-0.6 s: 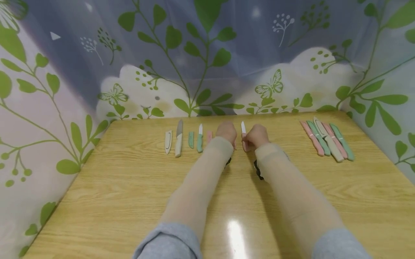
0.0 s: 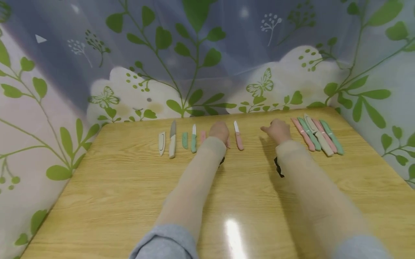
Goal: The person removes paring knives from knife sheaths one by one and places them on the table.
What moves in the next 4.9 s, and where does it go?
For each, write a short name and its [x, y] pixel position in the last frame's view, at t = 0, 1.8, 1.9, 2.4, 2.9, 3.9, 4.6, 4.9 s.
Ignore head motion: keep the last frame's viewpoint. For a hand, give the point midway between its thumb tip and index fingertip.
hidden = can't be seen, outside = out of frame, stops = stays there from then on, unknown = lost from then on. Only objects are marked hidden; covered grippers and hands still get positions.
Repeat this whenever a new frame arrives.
pink paring knife: [305, 135] hidden [293, 127] [256, 133] [235, 146] [234, 151] stops
pink knife sheath: [297, 124] hidden [281, 118] [239, 130] [223, 146] [222, 153] stops
left hand: [224, 135] [225, 134] [226, 129] [228, 127] [224, 145] [221, 158] stops

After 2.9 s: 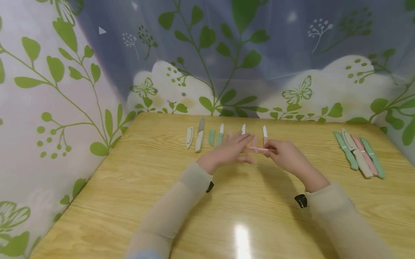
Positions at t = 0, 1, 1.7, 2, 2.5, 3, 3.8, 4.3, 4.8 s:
pink knife sheath: [253, 148] [251, 155] stops
left hand: [253, 148] [249, 160] stops

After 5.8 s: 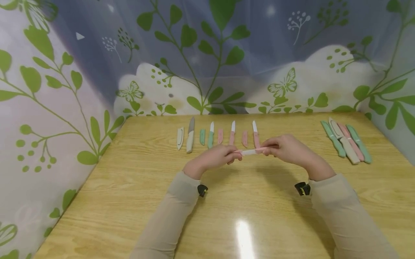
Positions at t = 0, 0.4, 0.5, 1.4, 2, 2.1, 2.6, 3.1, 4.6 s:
pink paring knife: [259, 150] [258, 150] [259, 150] [267, 145] [277, 136] [279, 134] [287, 127] [282, 134] [282, 138]
pink knife sheath: [237, 152] [236, 152] [236, 152] [231, 148] [229, 146] [230, 143] [253, 136] [262, 129] [269, 143]
left hand: [238, 157] [238, 157] [238, 157] [234, 153] [233, 149] [234, 147] [254, 138] [262, 131] [265, 141]
right hand: [259, 150] [260, 150] [260, 150] [267, 145] [274, 135] [276, 134] [282, 129] [276, 137] [278, 140]

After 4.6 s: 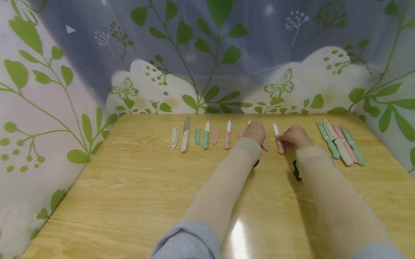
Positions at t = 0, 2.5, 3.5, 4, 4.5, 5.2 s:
green paring knife: [329, 142] hidden [246, 150] [245, 153] stops
green knife sheath: [322, 129] hidden [236, 151] [232, 156] stops
left hand: [261, 141] [259, 125] [242, 150] [234, 159] stops

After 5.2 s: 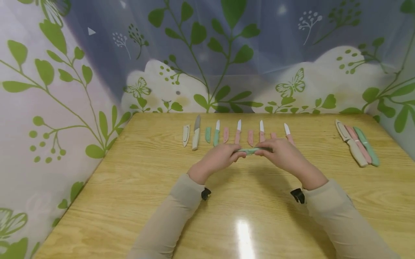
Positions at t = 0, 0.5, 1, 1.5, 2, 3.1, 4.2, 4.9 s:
green knife sheath: [245, 151] [244, 150] [244, 150] [242, 150] [241, 150] [240, 150] stops

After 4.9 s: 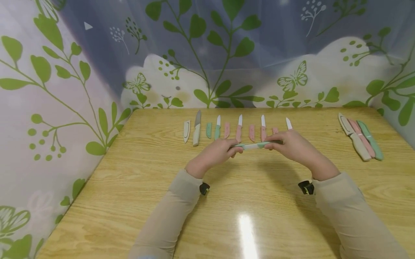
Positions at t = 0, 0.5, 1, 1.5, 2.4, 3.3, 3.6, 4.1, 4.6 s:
green paring knife: [262, 145] [263, 144] [264, 144] [262, 138] [190, 161] stops
green knife sheath: [238, 145] [238, 145] [236, 145] [214, 133] [175, 145] [176, 156] stops
left hand: [241, 150] [241, 149] [237, 149] [217, 139] [181, 139] [179, 149] stops
right hand: [261, 144] [262, 144] [263, 143] [260, 140] [191, 160] [187, 161] [188, 160] [190, 159] [233, 133]

